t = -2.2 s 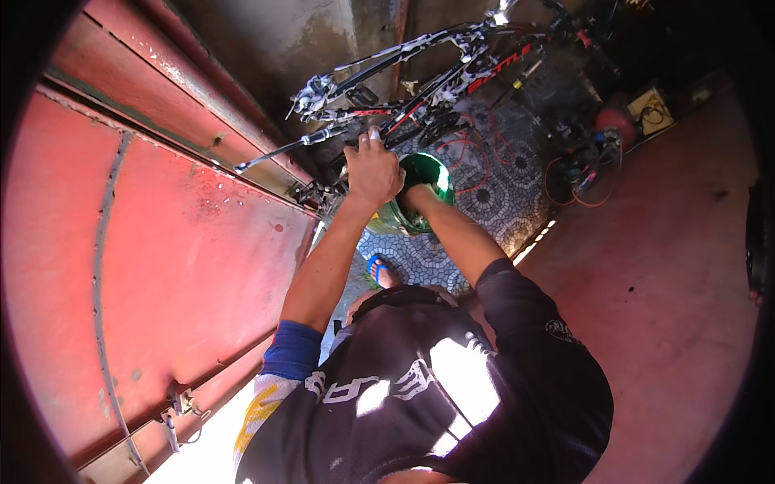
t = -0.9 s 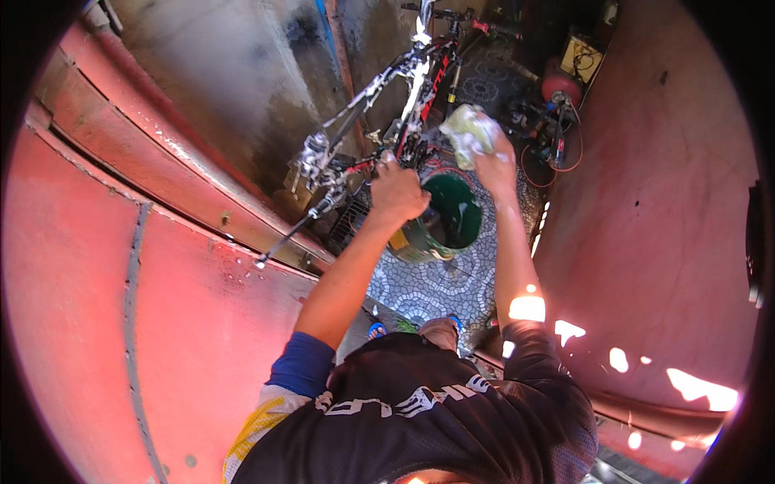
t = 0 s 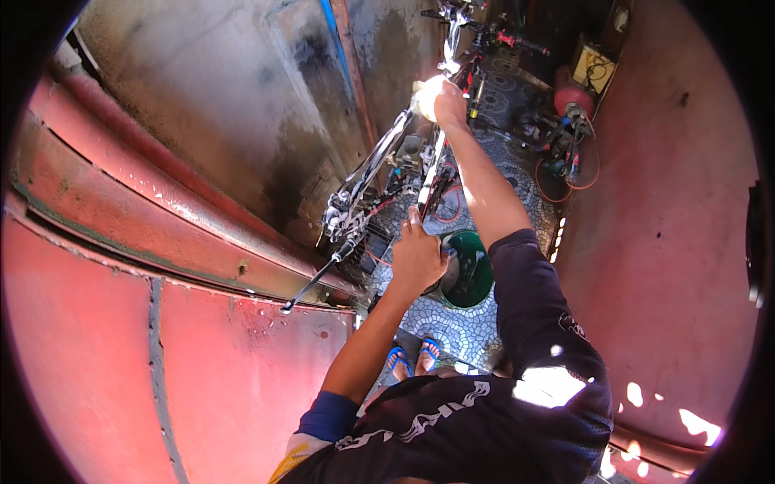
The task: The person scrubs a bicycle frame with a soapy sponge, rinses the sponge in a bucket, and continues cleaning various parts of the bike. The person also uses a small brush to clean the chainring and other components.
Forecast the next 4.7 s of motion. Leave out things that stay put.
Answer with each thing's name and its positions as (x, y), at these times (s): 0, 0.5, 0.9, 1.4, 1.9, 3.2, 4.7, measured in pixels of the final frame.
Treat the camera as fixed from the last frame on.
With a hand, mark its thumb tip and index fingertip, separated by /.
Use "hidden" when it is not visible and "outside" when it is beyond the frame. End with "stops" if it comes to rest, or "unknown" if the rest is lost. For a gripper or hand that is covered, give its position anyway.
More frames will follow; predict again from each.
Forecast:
black and red bicycle frame: (418, 139) (396, 140) (405, 132) (405, 142) (423, 155) (413, 145) (412, 145)
soapy yellow sponge: (427, 97) (409, 175) (407, 170) (472, 188) (425, 312) (443, 253) (391, 297)
small green bucket: (458, 269) (431, 261) (419, 258) (426, 256) (396, 264) (492, 352) (492, 352)
left hand: (445, 254)/(433, 243) (409, 249)/(397, 240) (398, 245)/(387, 235) (409, 239)/(395, 231) (400, 241)/(393, 231) (396, 211)/(406, 196) (405, 192)/(409, 195)
right hand: (430, 91)/(426, 92) (413, 182)/(406, 170) (407, 172)/(401, 159) (476, 189)/(477, 171) (431, 287)/(438, 288) (448, 264)/(455, 255) (386, 296)/(393, 281)

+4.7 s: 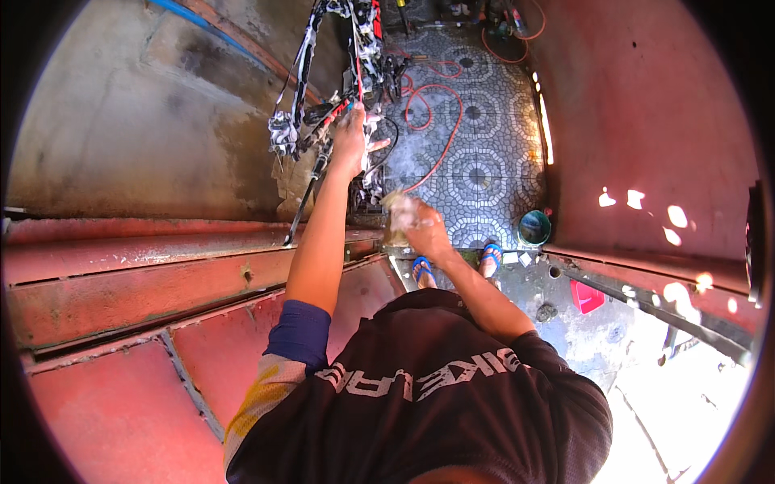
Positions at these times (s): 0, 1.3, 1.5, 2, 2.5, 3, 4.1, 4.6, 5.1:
black and red bicycle frame: (339, 58) (337, 67) (337, 71) (382, 41) (388, 33) (406, 44) (405, 44) (412, 37) (419, 38)
soapy yellow sponge: (401, 214) (387, 185) (404, 220) (450, 187) (487, 183) (521, 204) (513, 186) (539, 188) (553, 177)
left hand: (356, 103)/(366, 107) (368, 117)/(366, 119) (372, 112)/(372, 111) (429, 69)/(421, 76) (454, 50)/(453, 66) (511, 66)/(492, 78) (534, 72)/(503, 79) (543, 72)/(509, 82) (514, 129)/(490, 85)
right hand: (395, 215)/(395, 197) (386, 187)/(375, 181) (413, 204)/(403, 198) (445, 191)/(458, 172) (482, 189)/(489, 178) (515, 207)/(524, 191) (517, 193)/(521, 174) (526, 195)/(537, 178) (540, 194)/(544, 168)

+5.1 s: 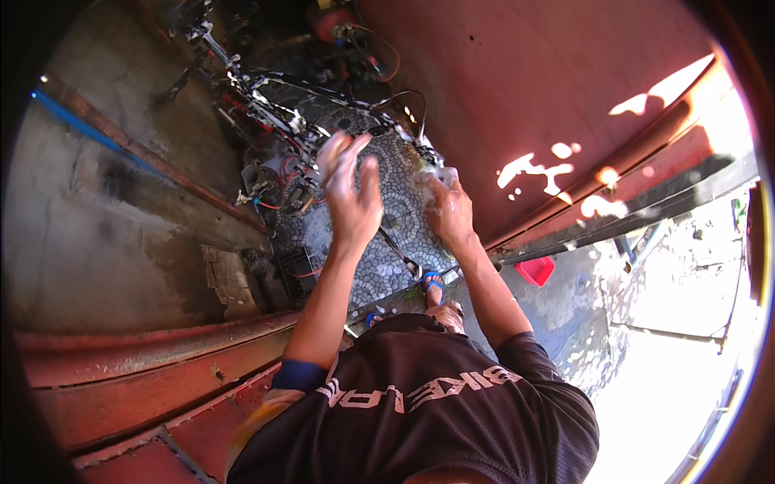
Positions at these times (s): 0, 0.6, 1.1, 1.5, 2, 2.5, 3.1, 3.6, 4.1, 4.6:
black and red bicycle frame: (288, 119) (272, 127) (283, 120) (278, 123) (273, 122) (302, 129) (230, 194) (174, 211) (198, 185) (278, 133)
soapy yellow sponge: (434, 181) (385, 136) (396, 137) (393, 149) (400, 143) (414, 211) (455, 248) (452, 249) (450, 250) (487, 162)
left hand: (376, 157)/(348, 134) (362, 173)/(314, 148) (374, 171)/(323, 146) (379, 172)/(332, 147) (380, 182)/(333, 155) (367, 191)/(339, 165) (326, 303)/(316, 297) (374, 312)/(369, 316) (285, 307)/(280, 302) (326, 213)/(317, 199)
right hand: (430, 200)/(423, 178) (397, 151)/(395, 149) (404, 153)/(397, 155) (406, 163)/(402, 162) (409, 164)/(400, 161) (429, 212)/(411, 207) (456, 251)/(459, 247) (441, 259)/(442, 259) (448, 251)/(453, 248) (487, 167)/(494, 152)

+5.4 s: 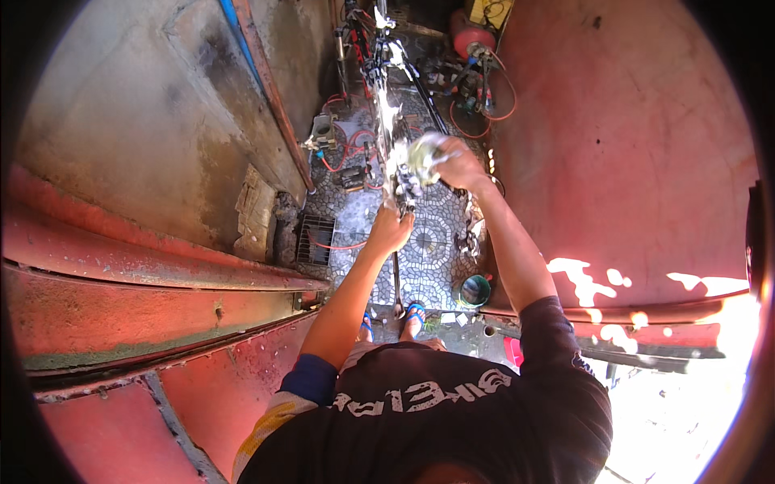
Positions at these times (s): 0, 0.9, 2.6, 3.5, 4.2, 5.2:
black and red bicycle frame: (390, 103) (417, 104) (449, 69) stops
soapy yellow sponge: (426, 157) (455, 194) (524, 213) (534, 201) (520, 189) (533, 173)
left hand: (410, 211)/(396, 181) (460, 199)/(462, 183) (499, 143)/(501, 128) (502, 144)/(505, 133) stops
right hand: (429, 164)/(417, 141) (465, 222)/(464, 208) (525, 211)/(536, 218) (528, 194)/(537, 196) (515, 186)/(519, 191) (513, 166)/(524, 170)

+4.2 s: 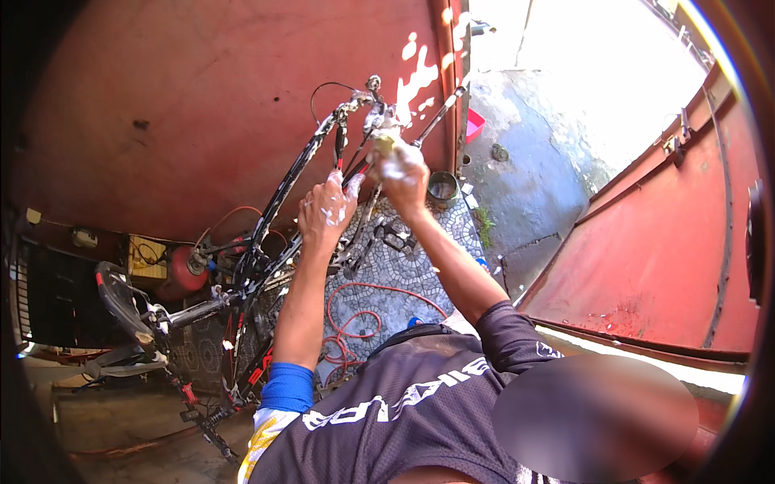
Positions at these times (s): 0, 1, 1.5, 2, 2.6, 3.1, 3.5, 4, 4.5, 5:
soapy yellow sponge: (390, 152) (379, 139) (403, 135) (404, 137) (421, 82) (385, 81) (408, 135) (406, 118) (396, 131) (424, 117)
right hand: (390, 159)/(391, 153) (377, 162)/(376, 150) (402, 146)/(392, 130) (402, 145)/(390, 130) (423, 91)/(418, 76) (381, 97)/(381, 82) (397, 152)/(398, 140) (408, 134)/(394, 124) (404, 116)/(394, 114) (418, 125)/(413, 118)

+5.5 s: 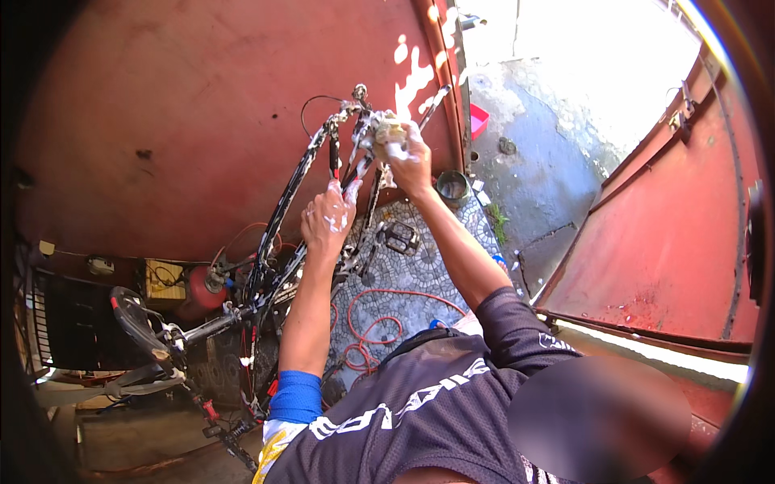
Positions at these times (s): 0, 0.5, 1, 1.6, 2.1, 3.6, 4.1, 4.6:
black and red bicycle frame: (279, 276) (283, 271) (285, 278) (289, 271) (297, 270) (329, 251) (330, 253) (321, 256)
soapy yellow sponge: (390, 137) (371, 229) (382, 231) (356, 266) (322, 309) (371, 261) (335, 269) (325, 259)
left hand: (353, 190)/(334, 193) (353, 189)/(337, 178) (350, 191)/(333, 178) (351, 183)/(333, 180) (337, 194)/(320, 182) (363, 191)/(339, 186) (362, 190)/(339, 195) (351, 195)/(330, 200)
right hand: (392, 145)/(395, 130) (370, 230)/(371, 214) (379, 233)/(385, 222) (353, 274)/(358, 261) (319, 314)/(324, 302) (371, 263)/(368, 259) (332, 273)/(335, 267) (321, 272)/(322, 266)

